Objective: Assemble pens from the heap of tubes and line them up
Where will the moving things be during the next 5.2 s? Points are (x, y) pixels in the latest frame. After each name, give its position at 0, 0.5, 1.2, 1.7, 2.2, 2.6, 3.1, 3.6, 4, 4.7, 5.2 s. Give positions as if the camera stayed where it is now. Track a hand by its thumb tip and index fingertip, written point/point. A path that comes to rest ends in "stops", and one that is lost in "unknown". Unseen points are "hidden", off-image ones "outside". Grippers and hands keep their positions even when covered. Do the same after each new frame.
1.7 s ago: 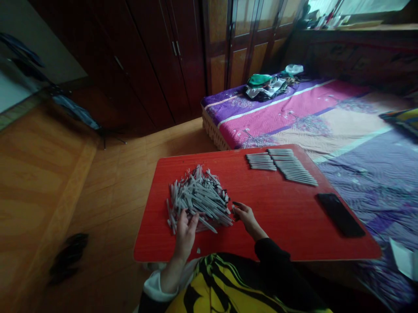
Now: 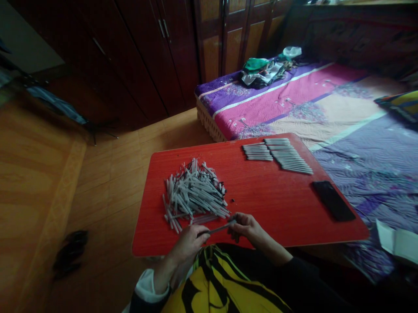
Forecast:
grey pen: (219, 228) (229, 238) (245, 197) (264, 166) (261, 162) stops
left hand: (210, 234)/(214, 238) (218, 244)/(222, 246) (223, 219)/(221, 207) (207, 240)/(204, 234) (209, 242)/(206, 237) (214, 234)/(213, 229) (210, 229)/(212, 222) (205, 226)/(208, 219) (204, 217)/(207, 211) (206, 209)/(207, 204) (199, 208)/(202, 208)
right hand: (231, 224)/(230, 223) (239, 236)/(236, 236) (244, 194)/(243, 199) (266, 160)/(264, 161) (265, 157)/(264, 158) (254, 172)/(252, 174) (228, 201)/(228, 201) (220, 196)/(221, 195) (221, 196)/(222, 195) (217, 210)/(217, 212) (218, 204)/(218, 207)

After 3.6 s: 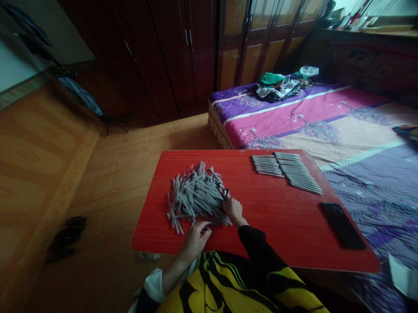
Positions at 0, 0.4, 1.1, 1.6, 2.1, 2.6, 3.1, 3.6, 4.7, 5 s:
grey pen: hidden hidden (205, 212) (199, 214) (191, 217) (187, 215) (190, 213) (191, 216) (203, 220) (204, 220)
thin pen refill: hidden hidden hidden hidden hidden (228, 206) (220, 211) (218, 212) hidden hidden
left hand: (210, 230)/(213, 224) (209, 220)/(212, 215) (211, 213)/(212, 208) (205, 211)/(207, 211) (204, 216)/(206, 215) (204, 215)/(206, 213) (203, 214)/(206, 208) (202, 217)/(208, 212) (210, 222)/(214, 217) (211, 222)/(215, 217)
right hand: (225, 202)/(226, 201) (226, 202)/(227, 202) (221, 216)/(221, 218) (223, 210)/(222, 213) (225, 205)/(226, 202) (229, 207)/(229, 208) (230, 211)/(228, 212) (232, 211)/(230, 213) (231, 204)/(231, 207) (228, 206)/(227, 206)

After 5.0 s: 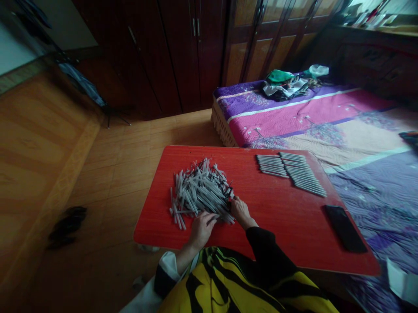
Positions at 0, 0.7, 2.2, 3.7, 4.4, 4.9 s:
grey pen: (209, 217) (217, 216) (214, 216) (216, 216) (219, 218) (220, 219)
left hand: (215, 220)/(219, 215) (219, 219)/(224, 218) (219, 218)/(222, 216) (220, 219)/(221, 219) (222, 220)/(222, 221) (220, 222)/(221, 224)
right hand: (231, 204)/(230, 204) (228, 212)/(227, 211) (223, 214)/(222, 211) (225, 215)/(222, 213) (224, 216)/(224, 221) (224, 218)/(223, 220)

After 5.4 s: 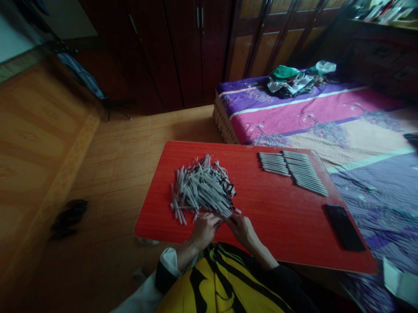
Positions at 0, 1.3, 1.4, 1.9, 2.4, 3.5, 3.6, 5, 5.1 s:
grey pen: (223, 217) (212, 210) (211, 208) (213, 206) (215, 205) (230, 215) (230, 211) (278, 175) (278, 175)
left hand: (221, 224)/(226, 220) (217, 214)/(220, 213) (216, 208)/(218, 208) (206, 195)/(204, 194) (213, 199)/(211, 198) (243, 212)/(239, 212) (249, 212)/(245, 212) (224, 236)/(218, 235) (225, 233)/(219, 232)
right hand: (226, 218)/(226, 223) (238, 210)/(238, 211) (239, 211)/(239, 214) (234, 215)/(235, 213) (235, 219)/(233, 215) (245, 222)/(240, 219) (243, 219)/(241, 220) (266, 185)/(264, 185) (251, 195)/(251, 196)

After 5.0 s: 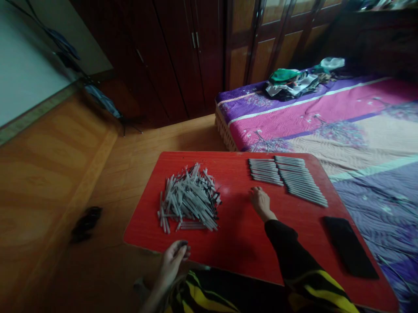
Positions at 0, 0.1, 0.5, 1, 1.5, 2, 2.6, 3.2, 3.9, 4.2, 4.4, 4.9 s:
grey pen tube: hidden hidden hidden hidden hidden (184, 223) (196, 220) (200, 224) (201, 217) (196, 226) (197, 229) (200, 229)
thin pen refill: hidden hidden hidden hidden hidden (223, 209) (234, 226) (237, 226) (236, 227) (227, 218) (226, 216) (220, 217)
left hand: (188, 244)/(187, 244) (189, 241)/(189, 241) (191, 234)/(192, 233) (194, 227)/(197, 226) (191, 229)/(196, 228) (193, 229)/(198, 227) (209, 223)/(211, 224) (212, 230)/(212, 229) (204, 217)/(207, 215) (200, 232)/(203, 230) (201, 234)/(205, 232) (202, 234)/(206, 232)
right hand: (250, 193)/(250, 192) (234, 203)/(235, 204) (208, 224)/(211, 221) (214, 218)/(217, 218) (214, 205)/(216, 204) (222, 215)/(222, 219) (229, 233)/(231, 233) (232, 233)/(233, 232) (230, 232)/(232, 232) (221, 224)/(229, 213) (219, 220)/(224, 215) (212, 221)/(217, 218)

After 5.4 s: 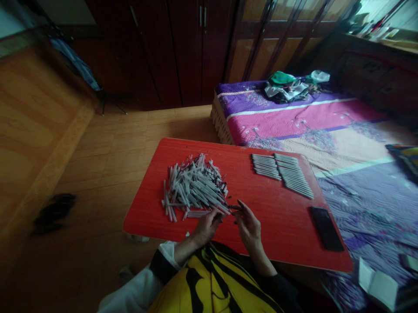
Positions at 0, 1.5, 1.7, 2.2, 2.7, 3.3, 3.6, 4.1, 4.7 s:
right hand: (235, 214)/(237, 202) (224, 219)/(223, 216) (222, 217)/(221, 218) (229, 212)/(228, 213) (227, 213)/(226, 213) (225, 214)/(224, 214) (225, 216)/(223, 216) stops

